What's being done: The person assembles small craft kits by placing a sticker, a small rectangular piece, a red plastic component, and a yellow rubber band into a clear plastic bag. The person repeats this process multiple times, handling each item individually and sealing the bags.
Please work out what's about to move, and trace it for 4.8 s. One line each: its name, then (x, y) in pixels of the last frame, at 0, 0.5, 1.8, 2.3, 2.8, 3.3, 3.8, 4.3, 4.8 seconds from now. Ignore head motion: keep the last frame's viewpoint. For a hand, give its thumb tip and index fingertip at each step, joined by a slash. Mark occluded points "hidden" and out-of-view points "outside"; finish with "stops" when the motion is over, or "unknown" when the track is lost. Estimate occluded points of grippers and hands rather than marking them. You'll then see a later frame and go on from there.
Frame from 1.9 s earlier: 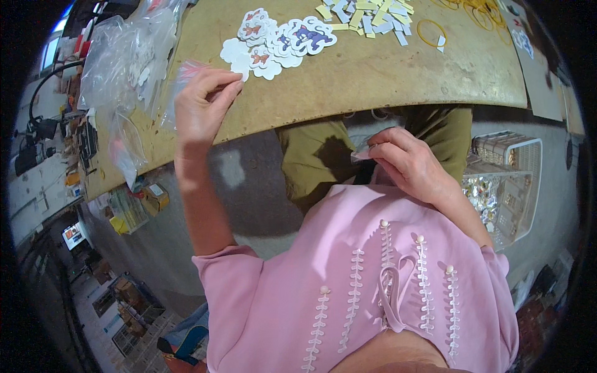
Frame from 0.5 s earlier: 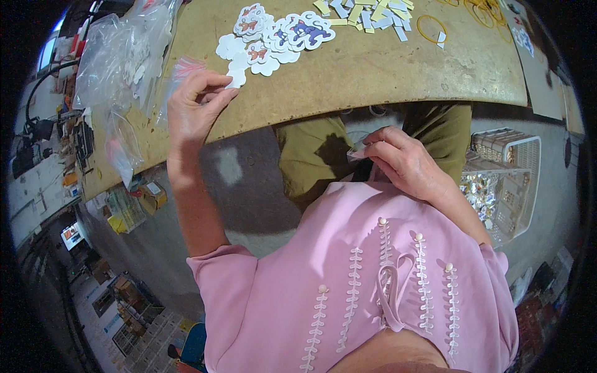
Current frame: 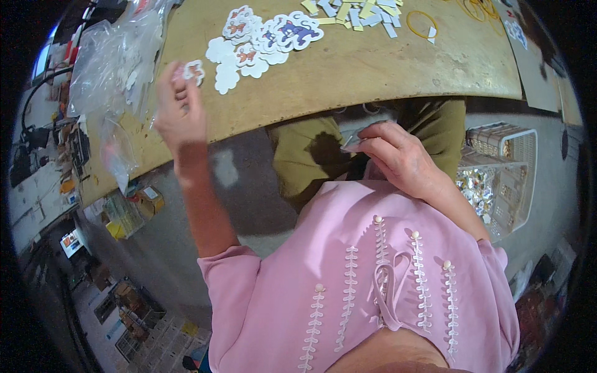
small clear zip bag: (353, 144) (350, 128) (351, 141) (363, 130) (371, 124) (396, 126) (392, 125) (387, 123) (394, 121)
flower-shaped picture sticker: (192, 73) (332, 156) (349, 150) hidden hidden hidden hidden hidden hidden
gray and red rectangular piece: hidden hidden hidden hidden outside (389, 123) (388, 125) (386, 125) hidden
left hand: (192, 82)/(186, 68) (327, 166)/(331, 149) (344, 151)/(334, 143) (337, 126)/(332, 121) outside (377, 124)/(396, 112) (379, 136)/(371, 129) (370, 106)/(358, 110) outside
right hand: (372, 159)/(363, 148) (367, 163)/(366, 150) (368, 171)/(359, 153) (380, 161)/(371, 142) (389, 154)/(384, 138) (393, 147)/(395, 132) (394, 156)/(392, 139) (394, 155)/(395, 138) (404, 161)/(410, 142)

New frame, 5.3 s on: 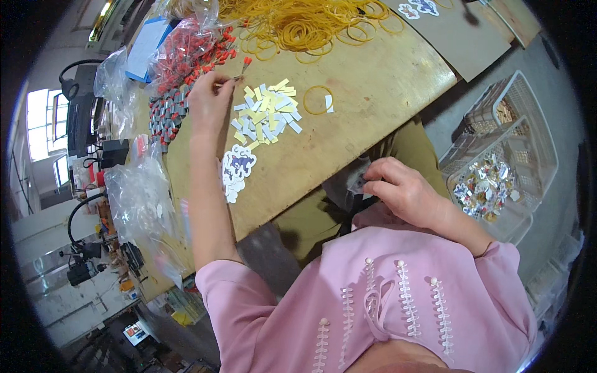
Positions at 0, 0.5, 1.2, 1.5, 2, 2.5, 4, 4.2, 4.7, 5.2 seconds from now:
small clear zip bag: (349, 183) (351, 188) (359, 176) (360, 173) (355, 179) (356, 182) (351, 181) (350, 182) stops
small red plastic component: (231, 80) (344, 181) hidden hidden hidden hidden hidden hidden hidden hidden
small bunch of yellow rubber bands: hidden hidden (292, 39) (292, 44) (275, 47) (308, 91) (284, 86) (290, 87) (291, 87) (297, 95)
left hand: (230, 83)/(225, 80) (333, 178)/(335, 171) (301, 42)/(295, 35) (282, 37)/(279, 32) (260, 33)/(267, 37) (280, 77)/(298, 83) (266, 68)/(266, 61) (264, 72)/(265, 63) (276, 90)/(274, 68) (289, 102)/(287, 90)
right hand: (377, 202)/(371, 189) (366, 196)/(354, 192) (379, 199)/(372, 190) (379, 200)/(374, 187) (375, 206)/(371, 192) (371, 223)/(366, 197) (369, 210)/(362, 197) (368, 213)/(361, 198) (366, 218)/(361, 199) (365, 221)/(361, 203)

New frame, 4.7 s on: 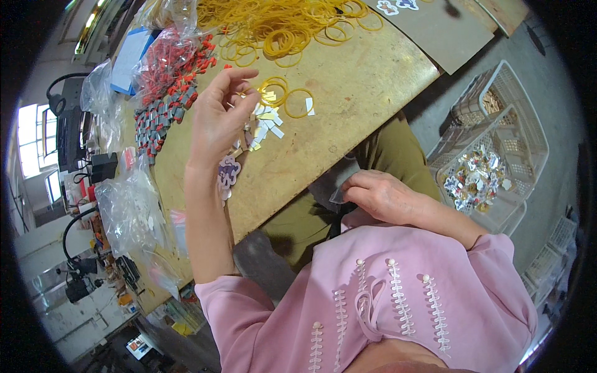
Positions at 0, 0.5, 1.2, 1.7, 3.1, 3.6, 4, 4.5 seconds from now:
small clear zip bag: (337, 186) (336, 188) (335, 187) (332, 189) (311, 228) (309, 227) (302, 217) (313, 214)
small bunch of yellow rubber bands: (271, 92) (278, 100) (252, 88) (249, 105) (312, 227) (309, 227) (301, 219) (308, 218)
left hand: (256, 97)/(254, 75) (270, 107)/(268, 95) (246, 80)/(244, 75) (233, 105)/(232, 93) (309, 254)/(304, 244) (309, 248)/(301, 231) (299, 229)/(287, 212) (304, 215)/(302, 210)
right hand: (355, 219)/(349, 200) (354, 222)/(349, 204) (352, 220)/(349, 203) (356, 221)/(348, 203) (334, 237)/(315, 238) (325, 232)/(312, 228) (319, 217)/(309, 217) (319, 219)/(315, 211)

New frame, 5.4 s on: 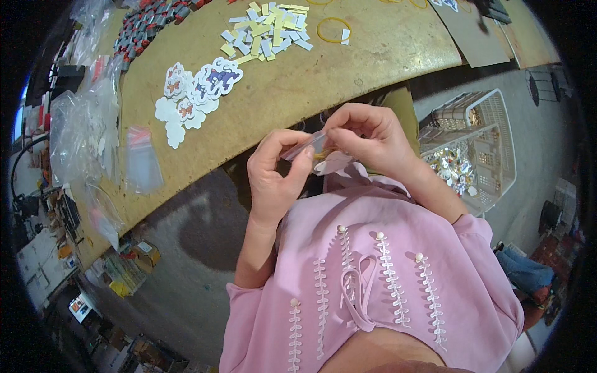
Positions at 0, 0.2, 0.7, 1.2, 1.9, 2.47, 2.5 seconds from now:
small clear zip bag: (317, 151) (319, 157) (320, 145) (328, 172) (317, 165) stops
flower-shaped picture sticker: hidden hidden hidden (327, 176) (319, 166) stops
small red plastic component: hidden hidden hidden (333, 146) (314, 147) (317, 140) (317, 140)
small bunch of yellow rubber bands: (320, 155) (321, 153) (325, 147) (326, 178) (318, 170) stops
left hand: (308, 147)/(306, 144) (314, 143)/(308, 143) (318, 164)/(307, 134) (314, 163)/(310, 144) (308, 159)/(304, 142) (291, 152)/(305, 142) (293, 153)/(306, 142)
right hand: (329, 134)/(325, 135) (327, 139)/(324, 137) (343, 129)/(337, 131) (333, 150)/(317, 135) (330, 160)/(320, 137) (334, 149)/(325, 138) (334, 148)/(325, 137)

